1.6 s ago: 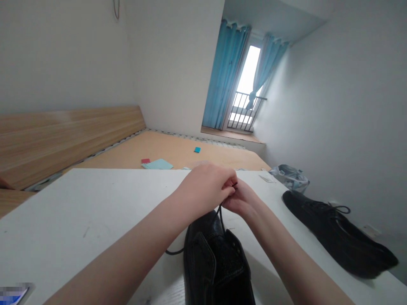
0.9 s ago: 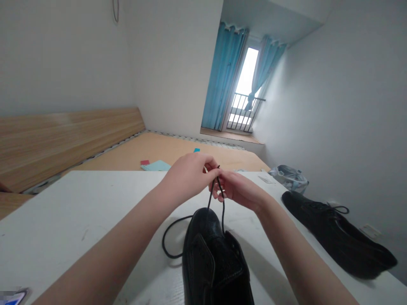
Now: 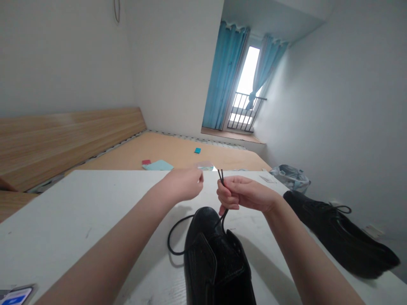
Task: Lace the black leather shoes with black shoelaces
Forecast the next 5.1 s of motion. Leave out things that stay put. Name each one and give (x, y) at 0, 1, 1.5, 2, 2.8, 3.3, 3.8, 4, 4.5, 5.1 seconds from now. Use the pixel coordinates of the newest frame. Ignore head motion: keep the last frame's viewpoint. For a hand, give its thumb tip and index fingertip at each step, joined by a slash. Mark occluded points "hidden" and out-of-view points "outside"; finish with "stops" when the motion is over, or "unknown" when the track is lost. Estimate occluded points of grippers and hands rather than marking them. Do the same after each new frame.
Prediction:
black leather shoe: (216, 258) (217, 262) (216, 270) (218, 273) (218, 271) (221, 277) (221, 280) (221, 279) (222, 274) (222, 274)
black shoelace: (224, 216) (238, 235) (250, 237) (276, 240) (235, 206) (243, 247) (240, 244) (240, 241) (236, 234) (244, 236)
left hand: (205, 185)/(203, 187) (214, 199)/(220, 199) (221, 229)/(213, 227) (224, 219)/(214, 224) (205, 159)/(207, 161) (230, 244)/(228, 246) (228, 243)/(229, 249) (230, 243)/(230, 247) (240, 194)/(241, 200) (201, 170)/(207, 177)
right hand: (225, 182)/(229, 196) (247, 224)/(252, 238) unknown

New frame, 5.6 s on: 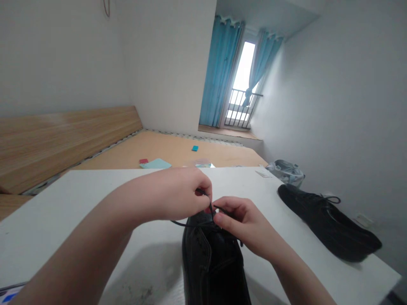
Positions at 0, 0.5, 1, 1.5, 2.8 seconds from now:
black shoelace: (210, 220) (211, 221) (203, 230) (204, 233) (241, 222)
left hand: (202, 199)/(205, 210) (201, 222)/(195, 231) (188, 229)/(187, 236) (191, 239)/(188, 241) (240, 200)/(224, 217)
right hand: (209, 218)/(208, 220) (209, 223)/(207, 228) (208, 240)/(207, 242) (213, 246)/(207, 242) (235, 189)/(234, 193)

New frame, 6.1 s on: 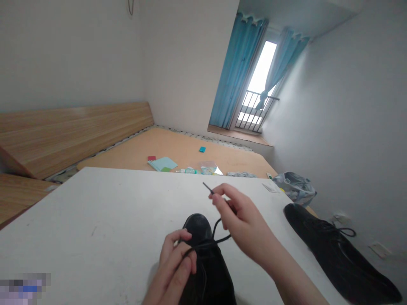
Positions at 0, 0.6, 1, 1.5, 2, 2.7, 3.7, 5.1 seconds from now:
black leather shoe: hidden (210, 266) (208, 270) (206, 272) (187, 281) (192, 264) (198, 261) (208, 266)
black shoelace: (215, 240) (220, 247) (219, 249) (207, 271) (196, 251) (203, 256) (221, 251) (205, 240)
right hand: (213, 197)/(215, 208) (233, 261)/(235, 277) (231, 261)/(236, 276) (222, 262)/(226, 277) (204, 253)/(206, 276) (204, 268)/(208, 270) (246, 203)/(249, 229) (198, 225)/(207, 245)

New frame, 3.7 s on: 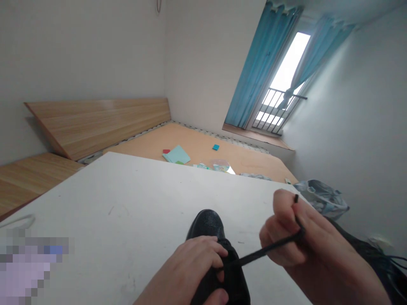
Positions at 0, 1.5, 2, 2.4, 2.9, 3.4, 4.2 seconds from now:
black leather shoe: (215, 261) (228, 270) (230, 274) outside (221, 267) stops
black shoelace: (251, 257) (225, 238) (235, 230) (250, 226) (235, 211) (228, 223) (237, 220)
left hand: (217, 295)/(222, 289) (239, 285)/(234, 254) (233, 246)/(232, 251) (240, 245)/(239, 254) (239, 186)/(242, 208) (247, 204)/(242, 218) (257, 203)/(258, 230)
right hand: (289, 200)/(290, 235) (217, 219)/(227, 245) (225, 194)/(233, 211) (236, 198)/(243, 213) (276, 174)/(276, 192) (234, 262)/(236, 268) (287, 165)/(281, 179)

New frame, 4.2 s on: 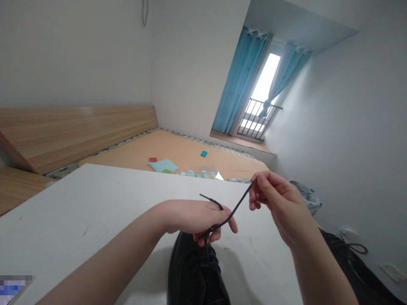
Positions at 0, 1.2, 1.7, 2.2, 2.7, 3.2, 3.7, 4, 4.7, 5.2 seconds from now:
black leather shoe: (196, 274) (196, 274) (196, 274) (196, 274) (206, 284) (235, 288) stops
black shoelace: (216, 226) (218, 240) (216, 236) (220, 268) (217, 265) (233, 263) (237, 264) (235, 262) (242, 260) (243, 260)
left hand: (234, 208)/(236, 234) (232, 221)/(229, 242) (214, 215)/(213, 235) (209, 232)/(193, 275) (195, 275)/(194, 260) (220, 260)/(215, 266) (219, 264)/(210, 271) (216, 245)/(208, 259) (249, 260)/(231, 273) (234, 263)/(237, 276)
right hand: (254, 173)/(252, 185) (211, 230)/(219, 243) (211, 225)/(210, 227) (255, 230)/(256, 251) (219, 293)/(221, 271) (242, 271)/(235, 277) (256, 261)/(274, 298) (268, 281)/(258, 285) (244, 256)/(238, 280) (235, 256)/(243, 279)

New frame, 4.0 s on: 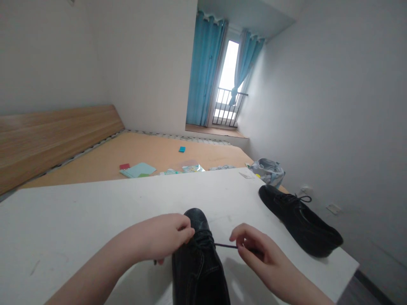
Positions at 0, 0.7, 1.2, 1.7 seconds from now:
left hand: (190, 233)/(183, 249) (216, 237)/(202, 254) (206, 243)/(210, 253) (204, 244)/(199, 248)
right hand: (237, 248)/(230, 254) (211, 235)/(211, 256) (205, 238)/(215, 254) (208, 239)/(217, 242)

